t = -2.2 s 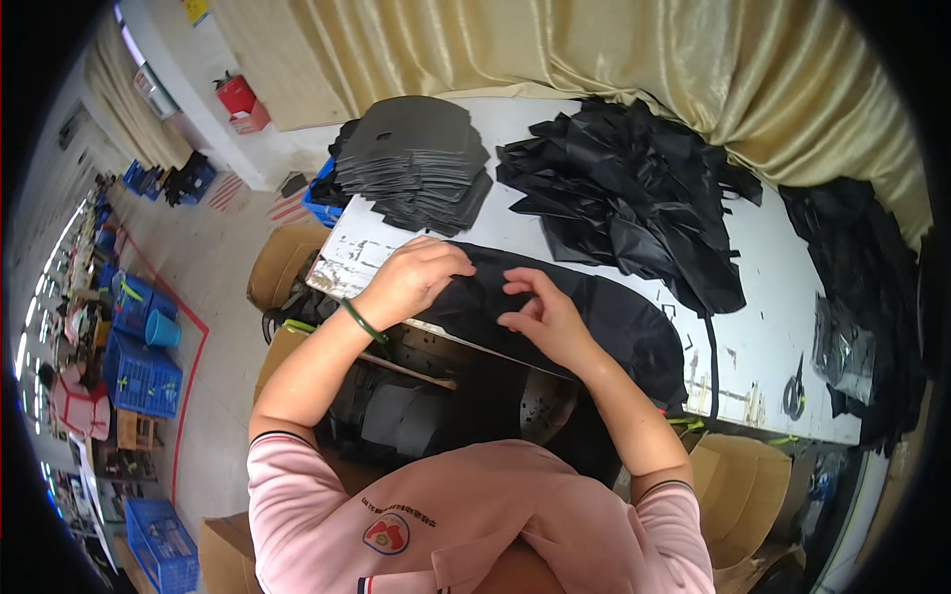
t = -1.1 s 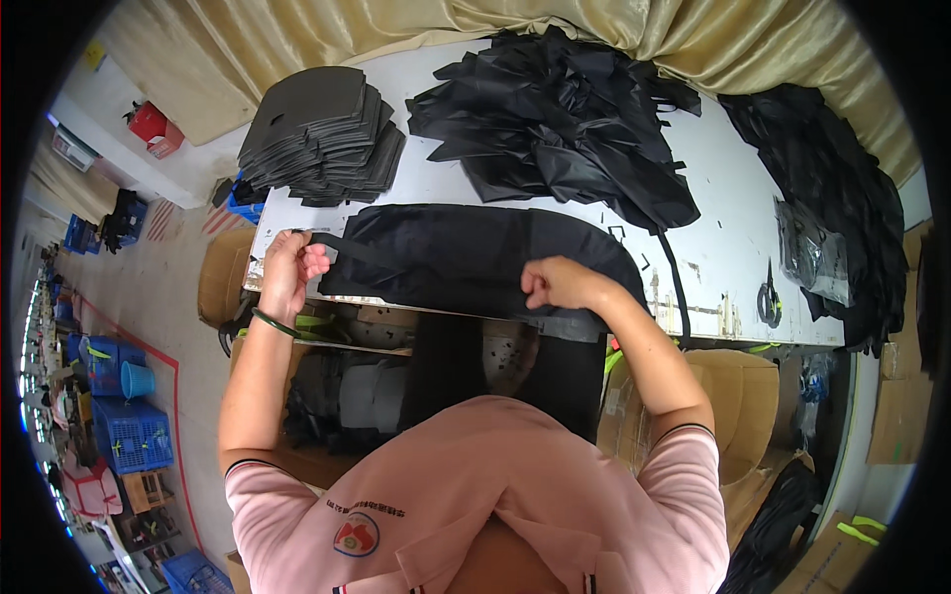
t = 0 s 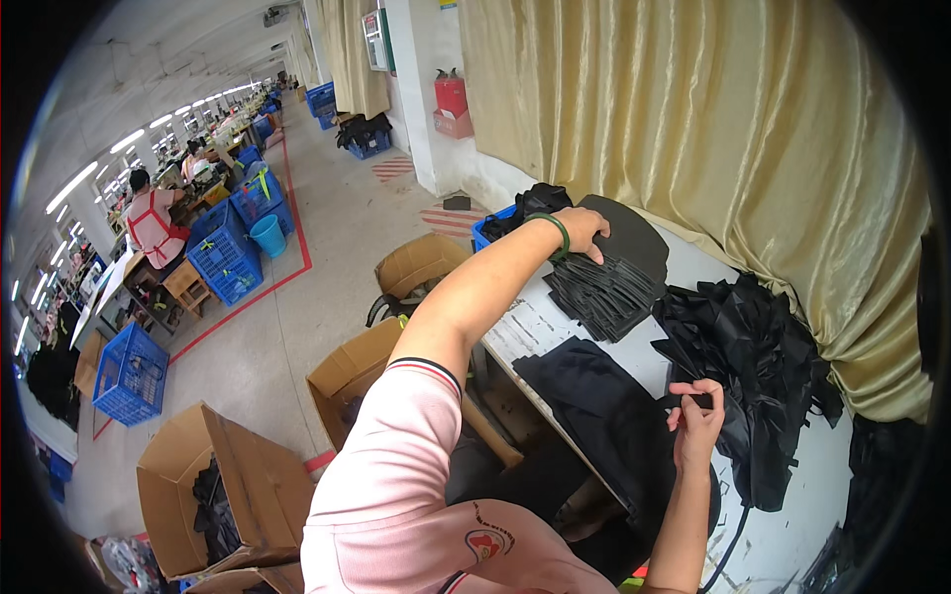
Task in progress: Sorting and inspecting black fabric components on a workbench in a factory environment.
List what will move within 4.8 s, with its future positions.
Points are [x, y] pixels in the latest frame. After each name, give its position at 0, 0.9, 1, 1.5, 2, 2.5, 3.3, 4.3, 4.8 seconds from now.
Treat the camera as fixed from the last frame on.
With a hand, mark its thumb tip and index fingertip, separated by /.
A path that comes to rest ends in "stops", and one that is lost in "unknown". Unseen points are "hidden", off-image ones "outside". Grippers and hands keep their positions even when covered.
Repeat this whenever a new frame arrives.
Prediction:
black fabric piece with strap: [617, 423] [626, 451] [628, 455] [632, 453] [634, 424] [625, 435] [712, 462] stops
dark gray foam panel: [624, 238] [725, 404] [733, 427] [718, 390] [677, 435] [679, 495] [692, 499] [695, 499] [708, 500]
left hand: [600, 264]/[604, 235] [663, 403]/[700, 389] [661, 417]/[702, 407] [661, 400]/[703, 397] [619, 319]/[622, 300] [511, 324]/[508, 313] [653, 505]/[659, 503] [645, 510]/[652, 508] [620, 540]/[667, 523]
right hand: [686, 397]/[696, 386] [680, 410]/[677, 407] [684, 418]/[681, 412] [741, 482]/[731, 441] [699, 486]/[709, 470] [686, 525]/[693, 522] [693, 528]/[700, 521] [688, 532]/[701, 523] [725, 506]/[741, 502]

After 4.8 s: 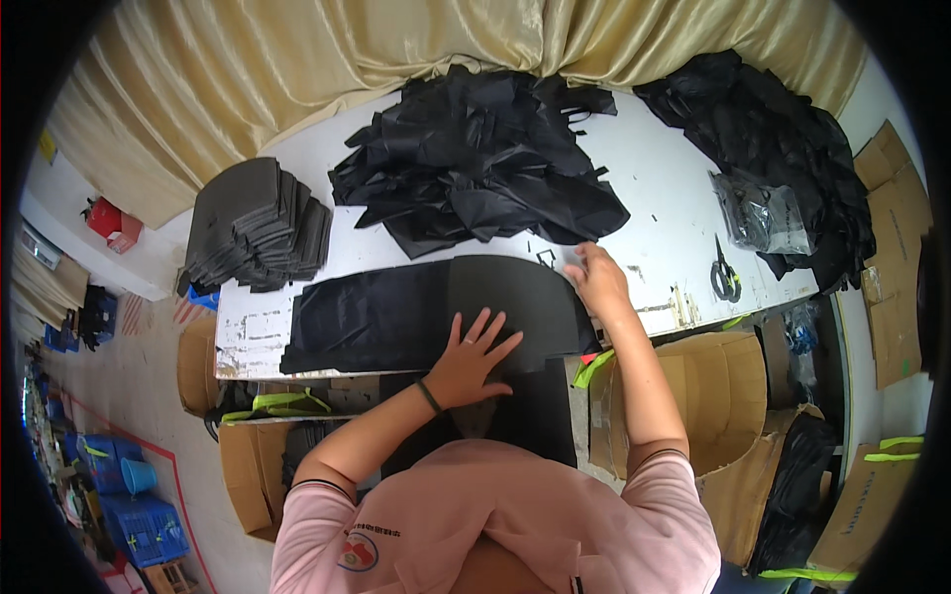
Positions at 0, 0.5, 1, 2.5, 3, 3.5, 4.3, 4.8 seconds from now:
dark gray foam panel: [514, 309] [513, 331] [513, 331] [513, 331] [513, 331] hidden hidden hidden
black fabric piece with strap: hidden hidden [454, 263] [425, 211] [419, 217] [453, 310] [428, 313] [432, 312]
left hand: [510, 392]/[526, 343] [478, 313]/[476, 266] [400, 177]/[450, 177] [343, 332]/[359, 306] [266, 296]/[262, 283] [342, 355]/[341, 341] [279, 323]/[277, 317] [353, 339]/[353, 332]
right hand: [568, 272]/[580, 254] [530, 110]/[524, 102] [450, 385]/[432, 376] [506, 2]/outside [591, 178]/[586, 168] [577, 336]/[580, 319] [527, 398]/[501, 353] [338, 312]/[334, 308]

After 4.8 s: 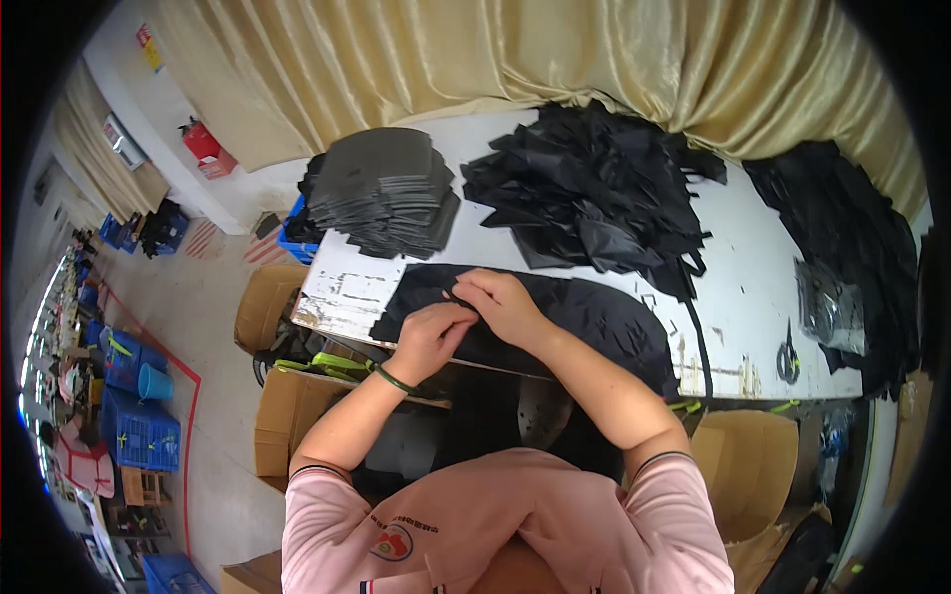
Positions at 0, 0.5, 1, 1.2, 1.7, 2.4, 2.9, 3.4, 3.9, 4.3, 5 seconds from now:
black fabric piece with strap: [542, 319] [522, 324] [541, 333] [527, 334] [538, 358] [505, 319] stops
dark gray foam panel: [374, 157] [375, 158] [504, 221] [544, 253] [536, 267] [601, 339] [607, 338] [615, 337] stops
left hand: [467, 324]/[470, 317] [358, 206]/[355, 175] [447, 263]/[442, 230] [477, 301]/[492, 264] [452, 298]/[455, 257] [471, 363]/[484, 367] [583, 357]/[593, 352] [588, 368]/[599, 369] [583, 414]/[610, 365] [588, 411]/[612, 363] [598, 410]/[618, 362]
right hand: [463, 294]/[457, 290] [473, 303]/[473, 305] [481, 273]/[488, 277] [495, 283]/[494, 274] [599, 303]/[592, 279] [641, 359]/[647, 349] [648, 357]/[650, 346] [656, 359]/[663, 346] [653, 360]/[664, 350] [650, 351]/[668, 348] [661, 339]/[662, 340]

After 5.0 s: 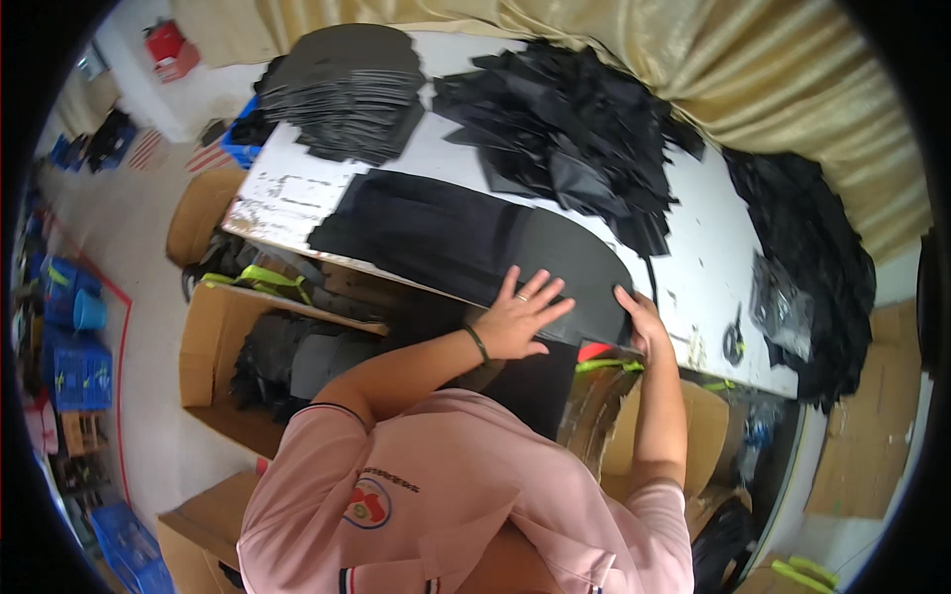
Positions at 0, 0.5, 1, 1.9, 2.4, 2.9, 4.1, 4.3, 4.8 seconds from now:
black fabric piece with strap: [453, 241] [453, 241] [439, 291] [268, 394] [290, 371] [298, 366] hidden hidden hidden
dark gray foam panel: [572, 275] [567, 279] [571, 316] [249, 369] [295, 378] [328, 363] hidden hidden hidden
black fabric piece with strap: hidden hidden hidden hidden hidden hidden [562, 251] [565, 253] [562, 274]
left hand: [544, 351]/[573, 304] [525, 368]/[534, 351] [347, 287]/[358, 278] [263, 426]/[255, 428] [300, 431]/[310, 437] [324, 420]/[324, 416] [470, 230]/[474, 214] [473, 233]/[481, 214] [494, 293]/[516, 283]
right hand: [618, 290]/[615, 292] [619, 288]/[612, 286] [624, 323]/[630, 306] [312, 357]/[314, 328] [346, 363]/[348, 351] [394, 337]/[393, 324] [504, 278]/[517, 260] [508, 266]/[511, 245] [614, 224]/[592, 207]

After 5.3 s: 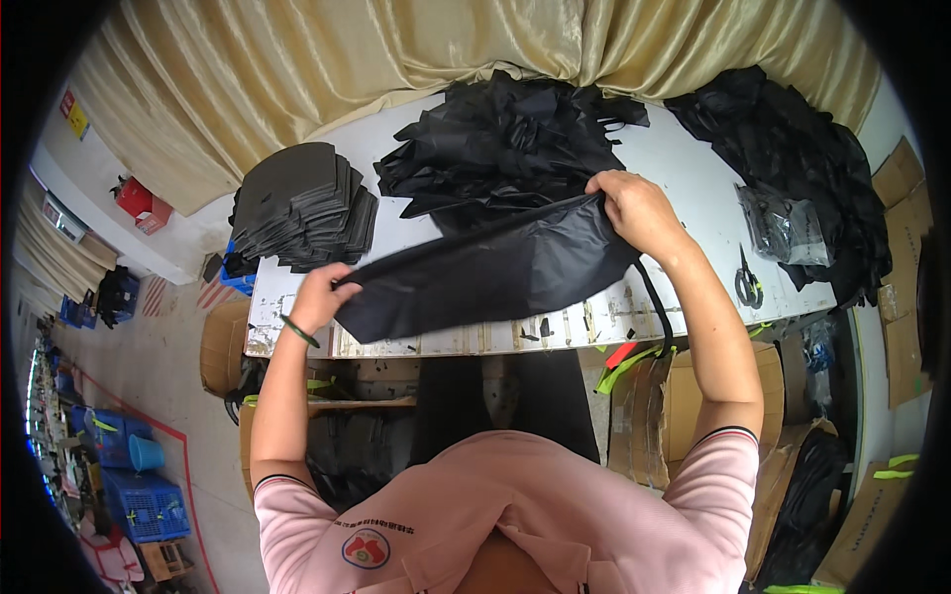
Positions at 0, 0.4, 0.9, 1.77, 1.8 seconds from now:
black fabric piece with strap: [490, 272] [479, 275] [473, 301] [460, 294] [461, 294]
left hand: [357, 292]/[352, 285] [335, 324]/[339, 312] [360, 335]/[357, 318] [275, 226]/[263, 199] [273, 225]/[263, 199]
right hand: [613, 200]/[598, 193] [596, 306]/[580, 298] [532, 376]/[525, 324] [430, 317]/[428, 313] [432, 320]/[430, 314]

